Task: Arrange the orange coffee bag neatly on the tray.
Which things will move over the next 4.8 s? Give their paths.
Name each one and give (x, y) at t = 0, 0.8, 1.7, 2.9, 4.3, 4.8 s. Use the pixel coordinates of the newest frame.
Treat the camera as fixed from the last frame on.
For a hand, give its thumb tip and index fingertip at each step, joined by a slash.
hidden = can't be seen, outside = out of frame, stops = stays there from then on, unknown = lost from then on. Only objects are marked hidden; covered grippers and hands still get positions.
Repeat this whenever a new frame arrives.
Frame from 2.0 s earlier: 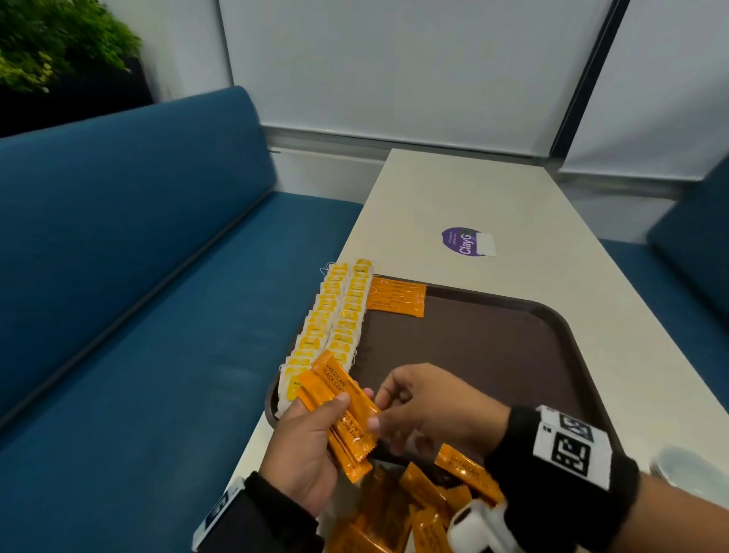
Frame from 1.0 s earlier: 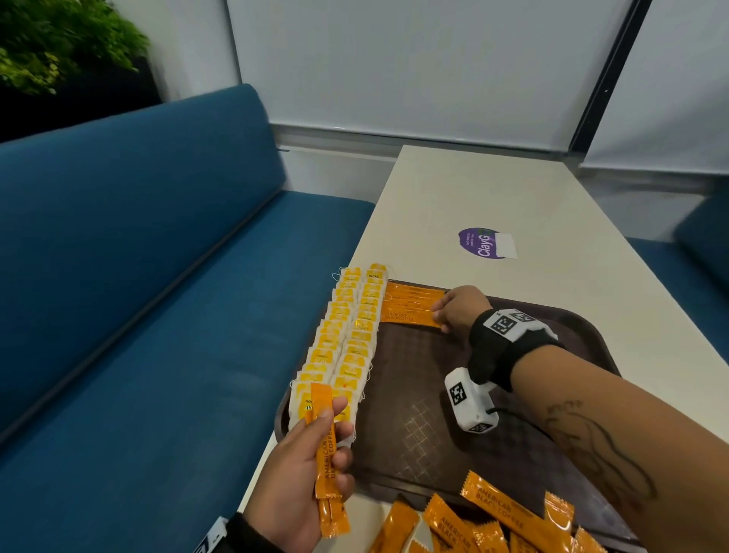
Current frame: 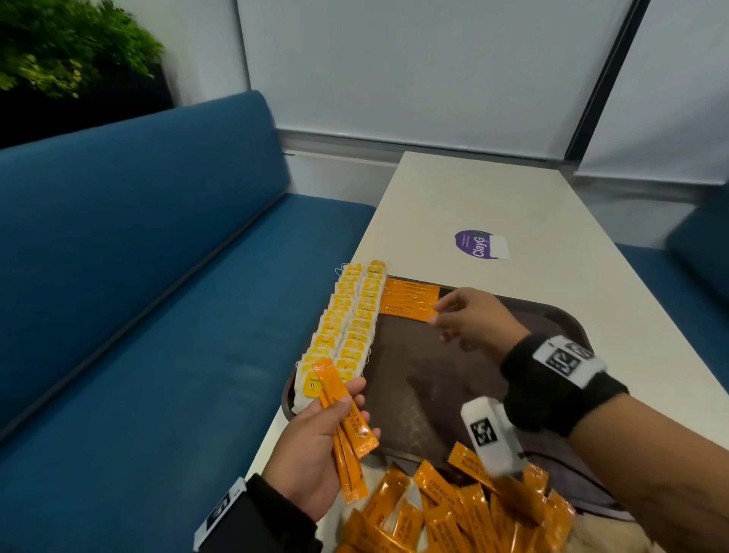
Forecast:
orange coffee sachet: (345, 408) (408, 474) (409, 317) (421, 331) hidden hidden
orange coffee sachet: (345, 456) (366, 481) (337, 446) (386, 434) (424, 325) (407, 323)
left hand: (349, 392)/(370, 381) (417, 456)/(414, 444) (345, 394)/(359, 394) (343, 362)/(371, 387) (362, 403)/(364, 393) (353, 410)/(357, 405)
right hand: (428, 318)/(435, 310) (408, 419)/(400, 394) (435, 317)/(434, 313) (398, 437)/(406, 444) (443, 326)/(436, 328) (420, 318)/(429, 321)

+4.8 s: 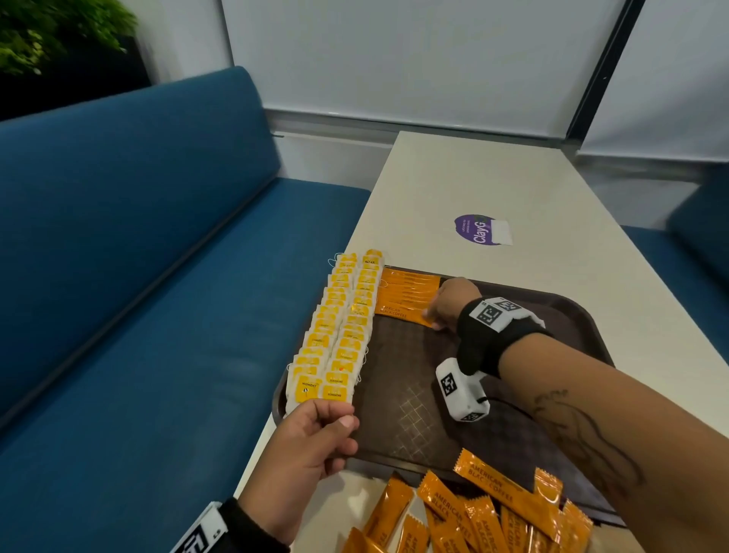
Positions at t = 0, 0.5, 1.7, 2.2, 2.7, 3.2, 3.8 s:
pile of orange coffee sachets: (473, 513) (473, 513) outside outside outside outside outside
orange coffee sachet: hidden hidden (400, 430) (426, 419) (418, 398) (437, 368) outside
left hand: (350, 419)/(354, 413) (381, 461)/(378, 441) outside/(416, 494) (428, 475)/(422, 431) (393, 408)/(387, 381) (445, 383)/(457, 376) (380, 534)/outside
right hand: (420, 311)/(429, 313) (453, 343)/(465, 330) outside/(454, 523) outside outside (574, 552)/(597, 534) outside/(446, 510)

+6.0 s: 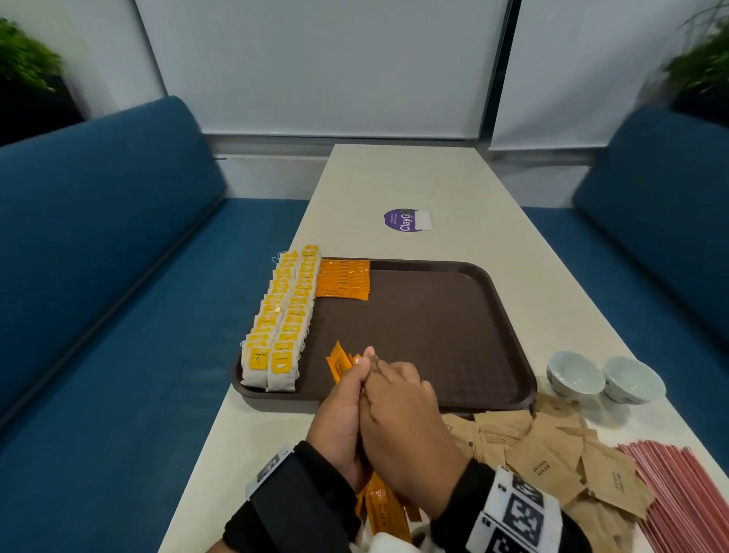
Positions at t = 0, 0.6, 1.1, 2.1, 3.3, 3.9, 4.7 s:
bunch of orange coffee sachets: (344, 367) (343, 380) (322, 382) (281, 388) (276, 389) (272, 385) (299, 376)
orange coffee sachet: hidden hidden (379, 360) (341, 295) (329, 293) stops
orange coffee sachet: hidden hidden hidden hidden (323, 372) (335, 345) (340, 352)
left hand: (373, 355)/(406, 367) (366, 348)/(379, 369) (344, 348)/(349, 353) (294, 357)/(309, 361) (291, 358)/(290, 351) (303, 363)/(302, 353) (337, 366)/(325, 356)
right hand: (360, 391)/(359, 374) (368, 380)/(370, 357) (405, 380)/(395, 370) (363, 291)/(366, 292) (346, 381)/(350, 379) (383, 335)/(382, 337) (346, 329)/(339, 297)

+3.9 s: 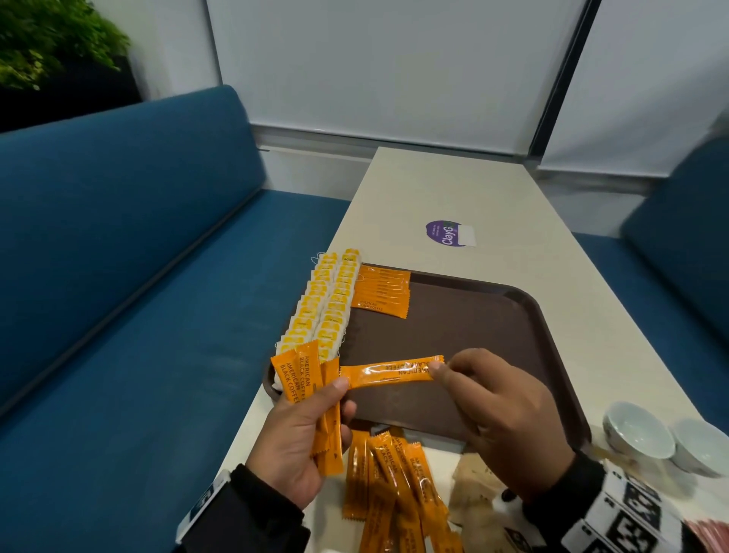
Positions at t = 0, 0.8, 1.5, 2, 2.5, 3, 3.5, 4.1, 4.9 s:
bunch of orange coffee sachets: (311, 399) (341, 394) (322, 405) (321, 411) (327, 404) (320, 393) (322, 393) (330, 394) (318, 403)
orange coffee sachet: (391, 371) (396, 379) (383, 312) (378, 310) (379, 311) (379, 311) (379, 311) hidden hidden
orange coffee sachet: hidden hidden hidden hidden (348, 408) (358, 378) (389, 384) (373, 350) (377, 317)
left hand: (346, 380)/(343, 368) (383, 389)/(369, 375) (343, 375)/(348, 376) (342, 382)/(347, 382) (347, 380)/(354, 381) (338, 360)/(352, 359) (363, 394)/(351, 375) (366, 390)/(355, 374) (330, 368)/(343, 378)
right hand: (443, 366)/(434, 364) (397, 350)/(393, 315) (403, 316)/(406, 308) (402, 306)/(403, 301) (385, 309)/(400, 303) (371, 404)/(377, 397) (414, 373)/(409, 363) (378, 371)/(382, 372) (396, 310)/(402, 314)

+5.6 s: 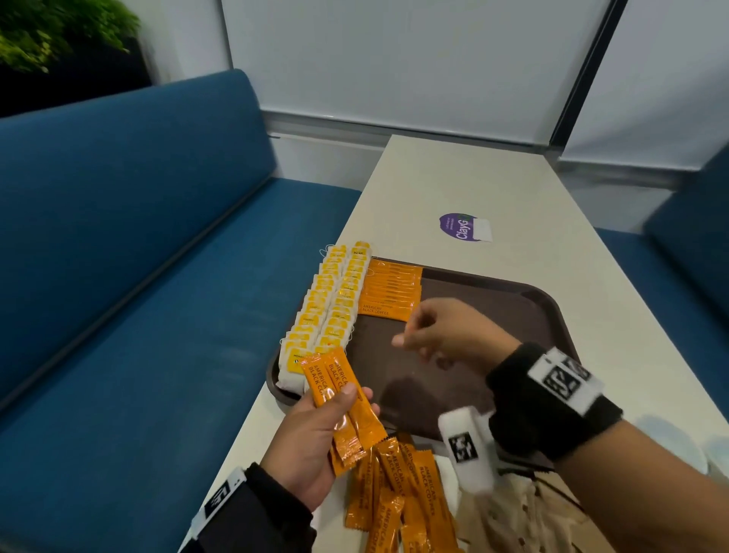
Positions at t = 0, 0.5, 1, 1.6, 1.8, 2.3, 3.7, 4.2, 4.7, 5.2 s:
bunch of orange coffee sachets: (341, 408) (336, 418) (326, 409) (321, 413) (325, 418) (342, 427) (323, 427) (323, 426) hidden hidden
orange coffee sachet: (358, 399) (373, 368) (387, 317) (387, 320) (387, 323) (387, 323) hidden hidden hidden hidden
orange coffee sachet: hidden hidden hidden hidden (330, 396) (351, 408) (385, 322) (387, 324) (387, 324) hidden
orange coffee sachet: hidden hidden hidden hidden hidden hidden hidden (334, 421) (361, 420) (399, 333)
orange coffee sachet: hidden hidden hidden hidden hidden hidden hidden hidden (343, 448) (328, 427)
left hand: (353, 382)/(359, 374) (354, 382)/(363, 384) (342, 377)/(349, 377) (329, 379)/(344, 377) (332, 380)/(340, 368) (364, 399)/(374, 390) (324, 383)/(346, 384) (326, 383)/(343, 377) (354, 397)/(359, 385) (327, 384)/(352, 385)
right hand: (390, 340)/(405, 337) (403, 378)/(407, 376) (414, 318)/(414, 320) (403, 316)/(420, 324) (408, 311)/(420, 316) (366, 445)/(378, 431) (401, 323)/(411, 317) (403, 321)/(416, 308) (392, 427)/(392, 420) (429, 332)/(428, 332)

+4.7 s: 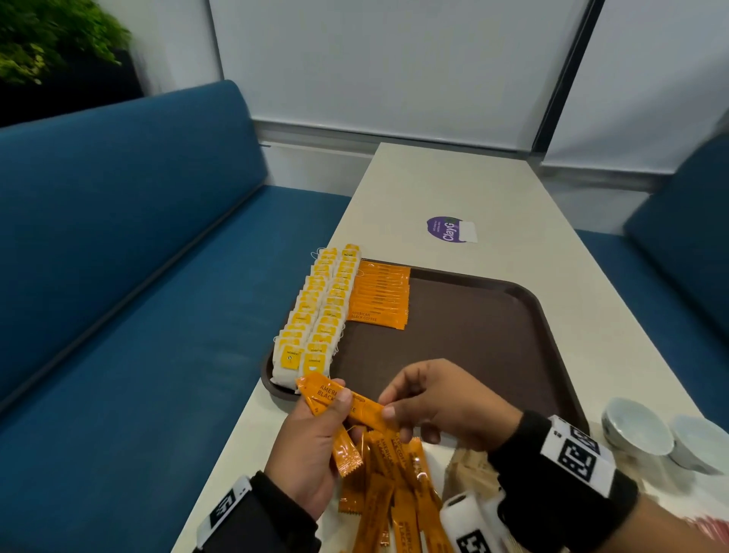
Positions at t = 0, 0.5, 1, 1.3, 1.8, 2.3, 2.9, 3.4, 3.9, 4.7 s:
orange coffee sachet: (351, 404) (387, 326) (373, 322) (372, 323) (376, 330) (376, 330) (376, 330) (376, 330) (376, 330) hidden
orange coffee sachet: (335, 436) (321, 416) (332, 411) (341, 408) (346, 400) (381, 373) (383, 383) (387, 385) (368, 335) (372, 336)
left hand: (345, 387)/(350, 376) (319, 376)/(344, 377) (330, 384)/(355, 377) (337, 390)/(349, 377) (341, 386)/(350, 371) (387, 396)/(406, 372) (342, 383)/(367, 337) (380, 405)/(388, 392) (361, 375)/(361, 360) (337, 385)/(340, 370)
right hand: (381, 413)/(381, 407) (416, 327)/(415, 326) (396, 318)/(399, 321) (393, 320)/(399, 322) (382, 356)/(393, 347) (392, 409)/(388, 400) (411, 384)/(406, 372) (392, 351)/(399, 327) (392, 355)/(393, 351) (391, 330)/(404, 332)

